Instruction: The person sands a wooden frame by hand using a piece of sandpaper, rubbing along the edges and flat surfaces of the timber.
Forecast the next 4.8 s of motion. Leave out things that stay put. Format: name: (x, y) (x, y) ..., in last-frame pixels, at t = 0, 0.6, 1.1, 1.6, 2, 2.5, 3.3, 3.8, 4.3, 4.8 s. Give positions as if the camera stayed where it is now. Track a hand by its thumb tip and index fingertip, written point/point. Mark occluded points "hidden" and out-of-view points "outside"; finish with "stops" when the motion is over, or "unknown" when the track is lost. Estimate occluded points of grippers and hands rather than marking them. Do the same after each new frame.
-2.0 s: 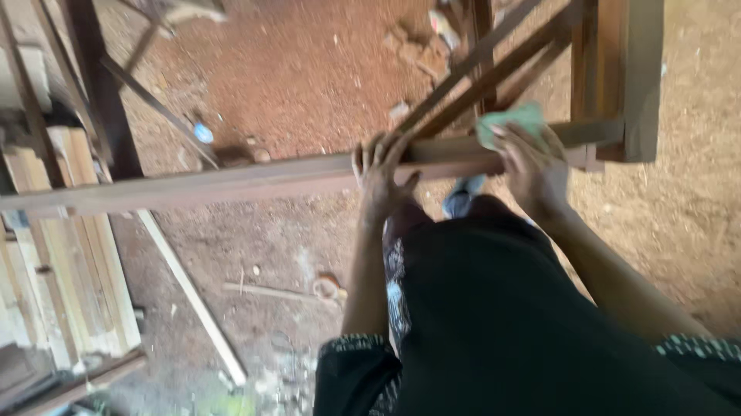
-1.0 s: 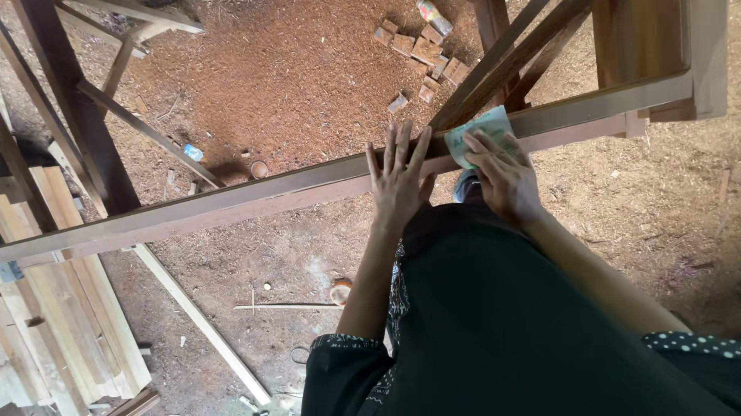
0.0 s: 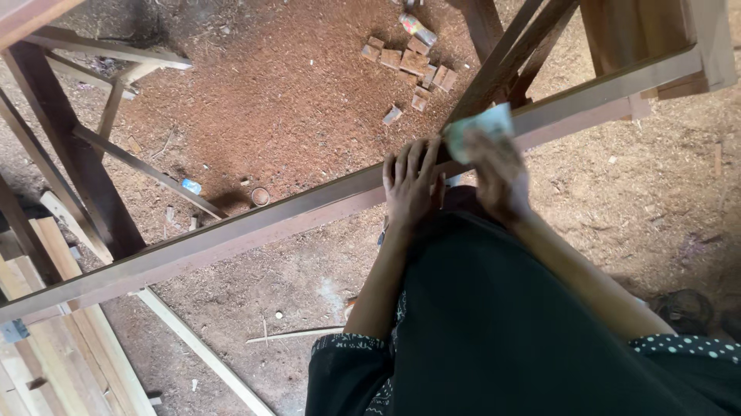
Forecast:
green sandpaper piece: (478, 132) (516, 119) (462, 133) (464, 132) (488, 107) (469, 103) (463, 124) (499, 97) (466, 111) (463, 112)
left hand: (443, 174)/(435, 136) (419, 177)/(396, 142) (410, 181)/(396, 140) (408, 178)/(384, 143) (423, 169)/(405, 126) (429, 156)/(409, 113) (423, 156)/(412, 116) (417, 155)/(407, 117) stops
right hand: (483, 153)/(477, 142) (499, 144)/(497, 136) (468, 161)/(461, 152) (463, 156)/(453, 150) (477, 130)/(474, 127) (470, 127)/(464, 116) (464, 143)/(456, 138) (488, 124)/(482, 121) (461, 137)/(458, 129) (462, 139)/(458, 133)

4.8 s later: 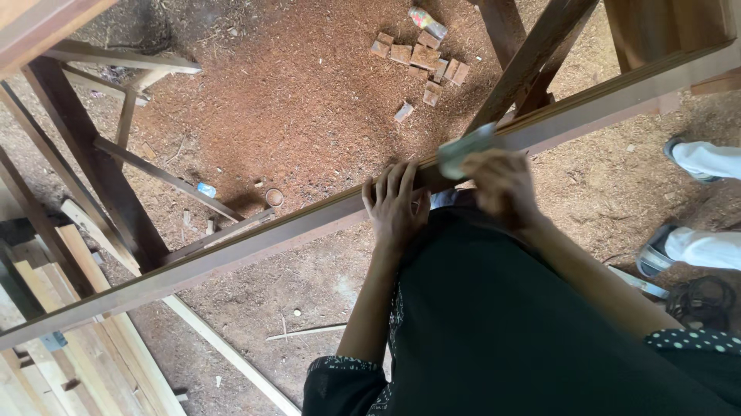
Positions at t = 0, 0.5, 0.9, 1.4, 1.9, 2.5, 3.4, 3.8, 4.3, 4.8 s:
green sandpaper piece: (469, 150) (575, 105) (542, 120) (521, 127) (442, 166) (410, 191) (446, 198) (437, 176) (443, 156) (444, 149)
left hand: (427, 193)/(414, 160) (434, 193)/(414, 163) (449, 182)/(439, 154) (454, 184)/(443, 148) (408, 191)/(388, 169) (365, 214)/(349, 197) (398, 226)/(394, 209) (394, 214)/(386, 197) (381, 213)/(364, 194) (388, 202)/(375, 176)
right hand: (470, 176)/(466, 171) (552, 120)/(552, 121) (523, 144)/(513, 145) (524, 146)/(519, 141) (438, 195)/(433, 182) (418, 218)/(417, 214) (449, 221)/(441, 214) (442, 202)/(427, 190) (447, 180)/(429, 168) (443, 177)/(429, 166)

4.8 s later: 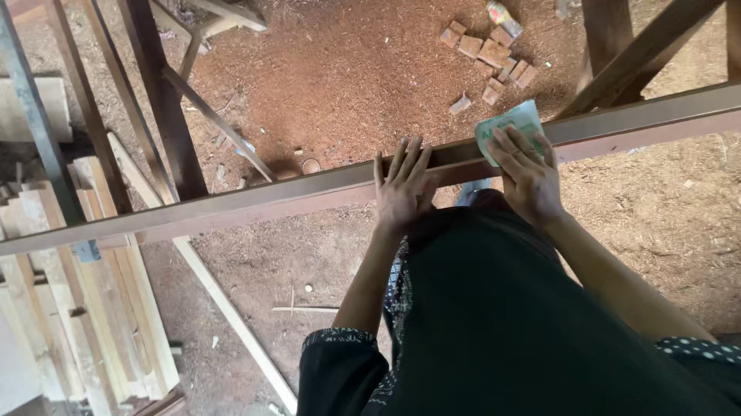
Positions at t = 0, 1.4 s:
green sandpaper piece: (509, 131) (471, 141)
left hand: (435, 177)/(428, 147) (416, 181)/(395, 143)
right hand: (501, 162)/(489, 147) (461, 168)/(451, 152)

